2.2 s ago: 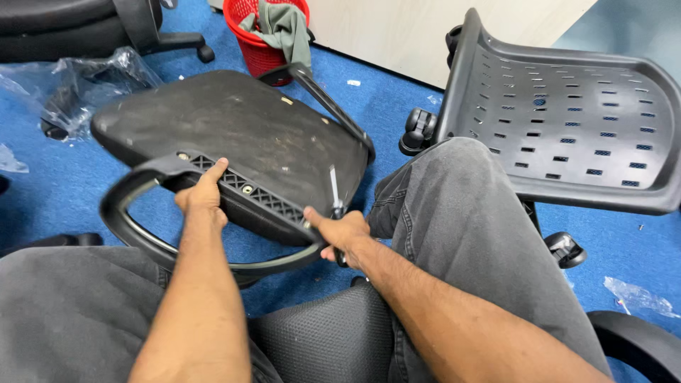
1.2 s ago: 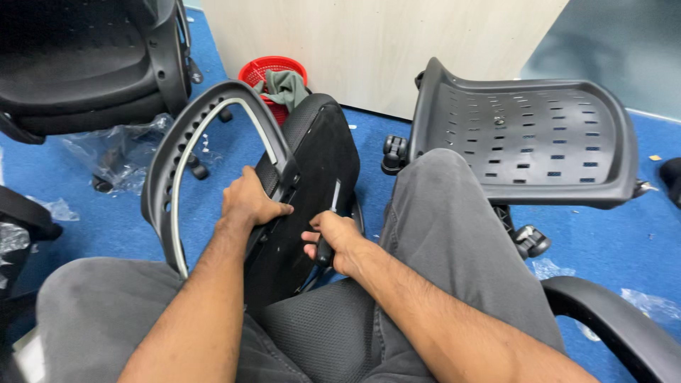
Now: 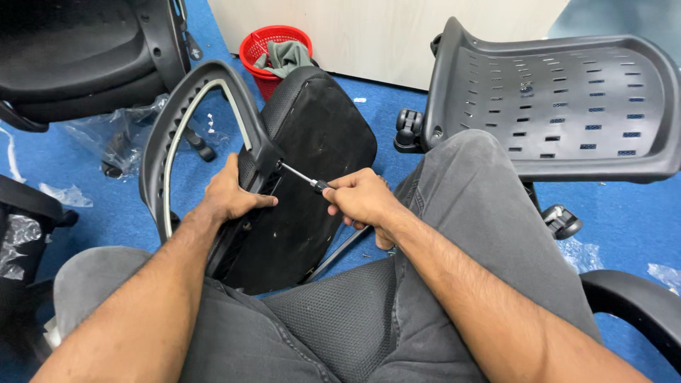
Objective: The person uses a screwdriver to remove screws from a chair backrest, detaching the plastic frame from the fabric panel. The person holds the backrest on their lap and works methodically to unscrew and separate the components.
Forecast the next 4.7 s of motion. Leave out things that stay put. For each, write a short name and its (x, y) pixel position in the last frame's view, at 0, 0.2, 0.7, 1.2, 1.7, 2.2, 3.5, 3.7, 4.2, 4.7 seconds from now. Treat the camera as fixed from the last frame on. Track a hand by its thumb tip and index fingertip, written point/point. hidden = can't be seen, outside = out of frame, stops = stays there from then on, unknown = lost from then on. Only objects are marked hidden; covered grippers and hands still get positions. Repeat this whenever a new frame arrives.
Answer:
black-handled screwdriver: (321, 186) (323, 188) (337, 191) (335, 182) (336, 188) (339, 179) (341, 191) (341, 189) (340, 192) (346, 180)
left hand: (271, 205)/(238, 158) (274, 203)/(240, 155) (278, 207)/(251, 153) (280, 200)/(248, 155) (283, 201)/(253, 157) (282, 209)/(245, 168) stops
right hand: (328, 191)/(322, 189) (328, 190)/(322, 192) (344, 185)/(344, 204) (339, 190)/(346, 185) (353, 191)/(344, 206) (354, 174)/(363, 180) (365, 184)/(356, 211) (351, 186)/(353, 208) (351, 174)/(352, 200) (358, 192)/(367, 179)

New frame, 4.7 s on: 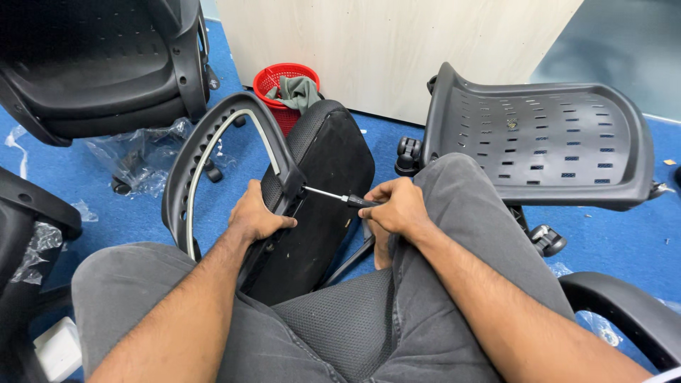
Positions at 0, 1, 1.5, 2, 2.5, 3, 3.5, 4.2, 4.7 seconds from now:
black-handled screwdriver: (351, 200) (345, 203) (345, 199) (345, 198) (345, 196) (347, 198) (348, 194) (349, 190) (336, 193)
left hand: (293, 224)/(258, 189) (292, 223)/(256, 184) (291, 221)/(254, 184) (294, 220)/(257, 185) (293, 219)/(256, 184) (293, 220)/(255, 183) (298, 178)/(259, 178) (308, 142)/(282, 140) (291, 149)/(272, 156)
right hand: (362, 211)/(370, 200) (353, 197)/(377, 229) (359, 202)/(363, 217) (363, 189)/(363, 209) (369, 179)/(366, 211) (369, 183)/(366, 211) (369, 176)/(368, 197) (362, 188)/(363, 199) (353, 190)/(350, 204)

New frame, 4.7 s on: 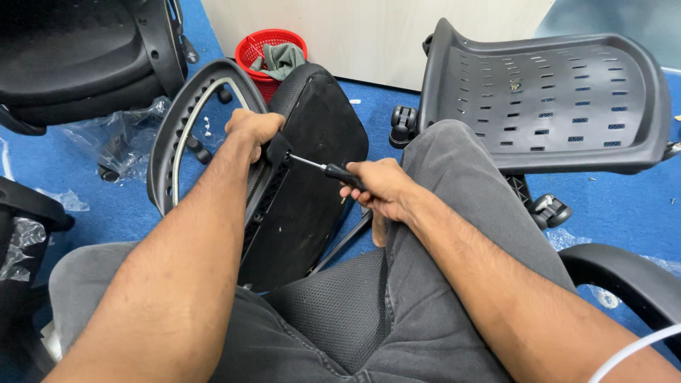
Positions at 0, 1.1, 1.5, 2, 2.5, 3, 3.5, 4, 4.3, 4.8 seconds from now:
black-handled screwdriver: (330, 170) (314, 182) (308, 193) (298, 210) (293, 222) (289, 227) stops
left hand: (280, 126)/(261, 134) (268, 130)/(258, 124) (254, 146)/(245, 141) (254, 155)/(248, 149) (246, 158)/(243, 152) (247, 159)/(242, 154) (246, 159)/(241, 153) (248, 159)/(242, 153) (247, 160)/(244, 158) (248, 159)/(247, 161)
right hand: (348, 166)/(345, 182) (331, 176)/(327, 199) (336, 180)/(323, 210) (319, 210)/(309, 232) (309, 229)/(299, 245) (297, 224)/(290, 244) (292, 233)/(295, 245) (294, 235)/(298, 246) (297, 226)/(285, 247) (297, 226)/(289, 245)

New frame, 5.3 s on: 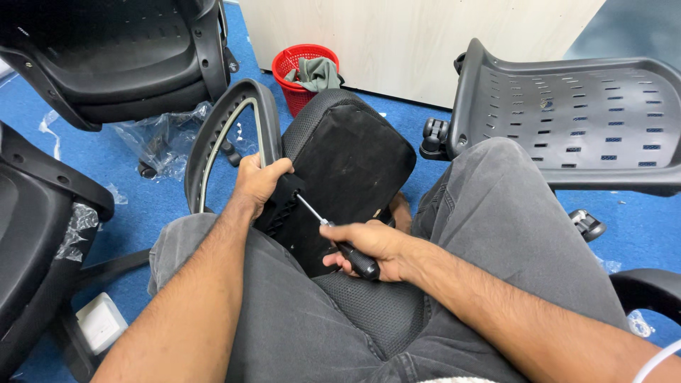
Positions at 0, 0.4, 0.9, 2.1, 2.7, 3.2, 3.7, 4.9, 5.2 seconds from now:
black-handled screwdriver: (329, 227) (335, 221) (339, 216) (335, 218) (335, 218) (336, 219) (357, 208) (346, 189) (347, 190)
left hand: (289, 166)/(287, 168) (287, 163)/(286, 165) (288, 163)/(286, 167) (288, 161)/(286, 168) (287, 161)/(286, 166) (286, 162)/(286, 165) (293, 146)/(298, 164) (280, 165)/(283, 183) (279, 165)/(274, 179)
right hand: (324, 229)/(330, 246) (338, 235)/(338, 242) (342, 232)/(350, 242) (343, 215)/(335, 235) (335, 226)/(340, 241) (337, 226)/(340, 237) (364, 229)/(370, 238) (311, 200)/(312, 189) (311, 201)/(312, 191)

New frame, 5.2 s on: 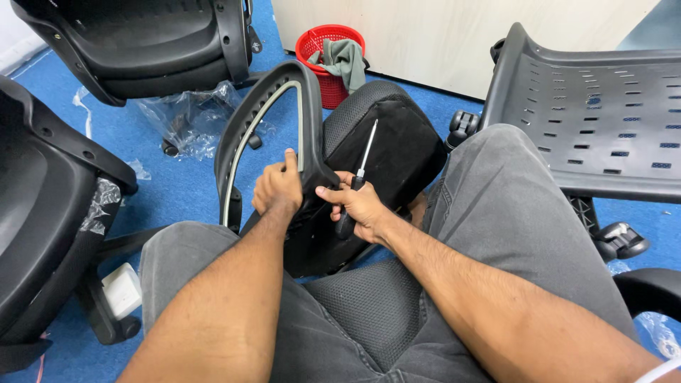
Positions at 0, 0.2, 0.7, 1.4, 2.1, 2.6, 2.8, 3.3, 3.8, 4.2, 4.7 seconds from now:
black padded chair panel with plastic loop armrests: (349, 170) (350, 174) (358, 179) (359, 176) (358, 170) (362, 165) (363, 166) (334, 167) (337, 171) (336, 169) (333, 167)
black-handled screwdriver: (358, 181) (360, 188) (379, 197) (382, 207) (364, 197) (366, 189) (366, 188) (362, 198) (351, 208) (353, 202) (358, 199)
left hand: (290, 150)/(286, 164) (290, 155)/(288, 168) (272, 178)/(286, 190) (268, 180)/(285, 192) (266, 179)/(279, 193) (308, 167)/(305, 171) (331, 171)/(308, 162) (309, 142)/(276, 149) (317, 147)/(288, 156) stops
right hand: (320, 190)/(322, 179) (318, 201)/(323, 188) (351, 207)/(342, 201) (355, 207)/(344, 198) (346, 196)/(337, 192) (352, 185)/(345, 182) (352, 182)/(341, 181) (357, 203)/(352, 192) (350, 204)/(344, 211) (357, 201)/(346, 212) (368, 198)/(358, 213)

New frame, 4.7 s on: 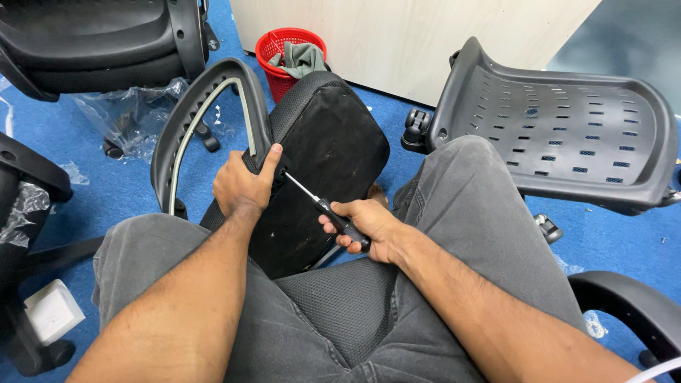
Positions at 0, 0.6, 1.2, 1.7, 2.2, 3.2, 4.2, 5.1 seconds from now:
right hand: (334, 205)/(324, 221) (330, 208)/(320, 220) (334, 210)/(336, 214) (337, 195)/(341, 207) (338, 203)/(338, 201) (340, 191)/(336, 212) (339, 198)/(330, 213) (337, 193)/(329, 218)

